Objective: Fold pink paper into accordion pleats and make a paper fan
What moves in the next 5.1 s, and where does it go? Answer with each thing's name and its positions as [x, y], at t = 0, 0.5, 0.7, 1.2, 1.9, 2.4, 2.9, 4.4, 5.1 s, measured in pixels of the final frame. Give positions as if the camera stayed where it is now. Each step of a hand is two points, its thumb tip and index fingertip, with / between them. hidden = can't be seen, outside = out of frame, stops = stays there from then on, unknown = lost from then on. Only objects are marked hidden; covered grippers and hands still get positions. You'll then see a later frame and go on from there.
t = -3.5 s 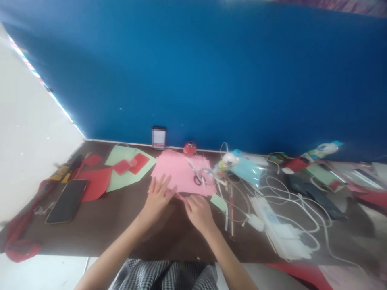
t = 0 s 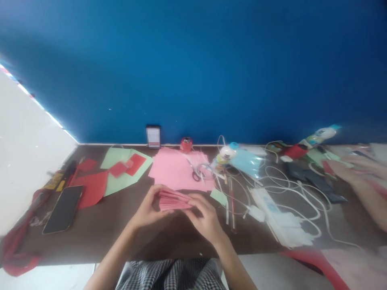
pleated pink paper: [174, 201] [174, 204] [173, 204] [171, 206] [171, 209] [174, 203] [177, 202] [135, 180] [137, 187]
red thread spool: [186, 144] [186, 144] [186, 144] [186, 144] [186, 144] [186, 144] [186, 144] [182, 146] [165, 177]
clear plastic wrapper: [186, 143] [186, 143] [186, 143] [186, 143] [186, 143] [186, 143] [186, 143] [182, 145] [165, 176]
left hand: [172, 211]/[169, 192] [167, 213]/[177, 200] [167, 214]/[178, 201] [165, 214]/[173, 208] [166, 216]/[171, 213] [167, 209]/[162, 193] [168, 204]/[165, 190] [135, 186]/[125, 174] [140, 196]/[129, 180]
right hand: [187, 209]/[184, 204] [190, 210]/[183, 206] [189, 210]/[181, 206] [184, 215]/[176, 209] [181, 218]/[178, 211] [181, 209]/[181, 200] [183, 206]/[184, 202] [181, 146]/[186, 140] [168, 178]/[166, 169]

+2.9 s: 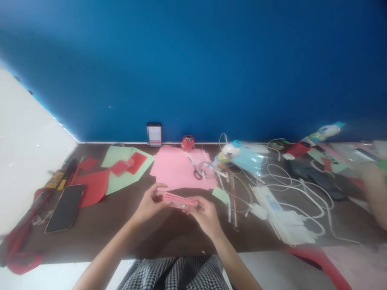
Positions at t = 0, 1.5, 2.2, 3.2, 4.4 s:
pleated pink paper: [179, 201] [136, 178] [138, 186] [143, 185] [143, 185]
red thread spool: [187, 143] [183, 144] [166, 177] [172, 171] [174, 169]
clear plastic wrapper: [187, 142] [183, 143] [166, 176] [172, 170] [174, 167]
left hand: [170, 203]/[167, 189] [137, 185]/[126, 173] [142, 194]/[130, 178] [176, 176]/[163, 167] [179, 176]/[169, 167]
right hand: [185, 205]/[186, 201] [183, 144]/[188, 138] [170, 177]/[167, 168] [210, 178]/[204, 173] [199, 176]/[198, 174]

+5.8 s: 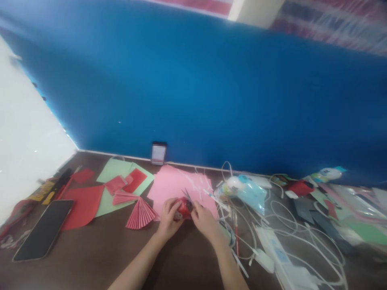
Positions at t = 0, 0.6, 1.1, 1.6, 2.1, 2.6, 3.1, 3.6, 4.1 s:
red thread spool: [184, 209] [175, 202] [180, 209] [182, 210] [177, 206] [179, 203] [179, 211] [172, 209] [173, 212]
clear plastic wrapper: [184, 209] [175, 202] [180, 209] [182, 210] [185, 212] [183, 205] [183, 209] [177, 215] [179, 213]
left hand: [183, 215]/[181, 201] [169, 198]/[182, 199] [172, 201]/[186, 205] [175, 204]/[187, 207] [168, 199]/[178, 200] [168, 198]/[169, 192] [179, 223]/[184, 221] [176, 220]/[175, 222] [177, 211]/[173, 212]
right hand: [195, 209]/[191, 207] [188, 216]/[187, 205] [191, 210]/[189, 202] [191, 217]/[185, 217] [192, 207]/[194, 210] [192, 206]/[191, 206] [188, 212]/[188, 216] [187, 217]/[185, 225] [184, 213]/[183, 212]

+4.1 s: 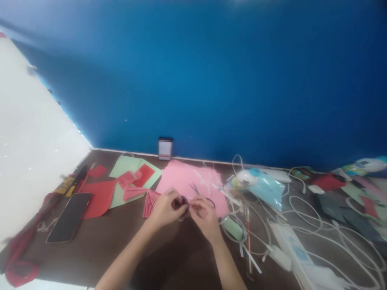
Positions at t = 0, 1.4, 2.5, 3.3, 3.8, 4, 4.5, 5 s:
red thread spool: [180, 205] [181, 205] [178, 206] [187, 223] [200, 215] [186, 222] [192, 218] [188, 216]
clear plastic wrapper: [185, 206] [186, 208] [187, 210] [173, 233] [182, 223] [184, 226] [187, 233] [186, 231]
left hand: [183, 204]/[179, 205] [178, 210]/[183, 213] [159, 189]/[159, 195] [168, 197]/[170, 202] unknown
right hand: [191, 207]/[189, 205] [185, 211]/[182, 206] [194, 202]/[199, 193] [200, 216]/[190, 208] [209, 207]/[195, 202] [193, 209]/[187, 206] [188, 230]/[200, 206] [194, 209]/[183, 204]

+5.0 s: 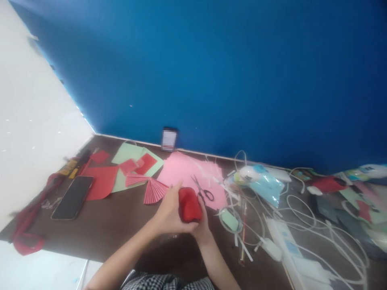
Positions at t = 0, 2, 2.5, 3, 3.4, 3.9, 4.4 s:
red thread spool: [190, 205] [160, 175] [181, 178] [177, 186] [179, 180] stops
clear plastic wrapper: [186, 219] [221, 157] [201, 168] stops
left hand: [195, 224]/[181, 180] [151, 168]/[159, 170] [167, 177]/[179, 184] unknown
right hand: [196, 199]/[185, 194] [234, 155]/[225, 153] [182, 183]/[184, 172] [185, 189]/[185, 187] [189, 183]/[187, 183] [192, 183]/[188, 181] [194, 185]/[191, 182]

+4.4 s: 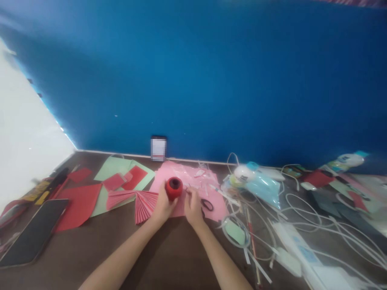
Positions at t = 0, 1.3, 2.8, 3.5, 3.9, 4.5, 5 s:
red thread spool: [174, 188] [171, 195] [175, 193] [174, 191] [173, 193] [169, 192] [162, 186]
left hand: [179, 197]/[168, 180] [166, 192]/[176, 194] [167, 189]/[174, 188] [170, 193]/[175, 190] [175, 198]/[174, 189] [172, 195]/[168, 186] [163, 186]/[165, 180]
right hand: [189, 195]/[186, 191] [176, 205]/[184, 190] [182, 199]/[182, 199] [190, 195]/[189, 197] [200, 188]/[196, 190] [200, 201]/[200, 205] [213, 217]/[212, 222]

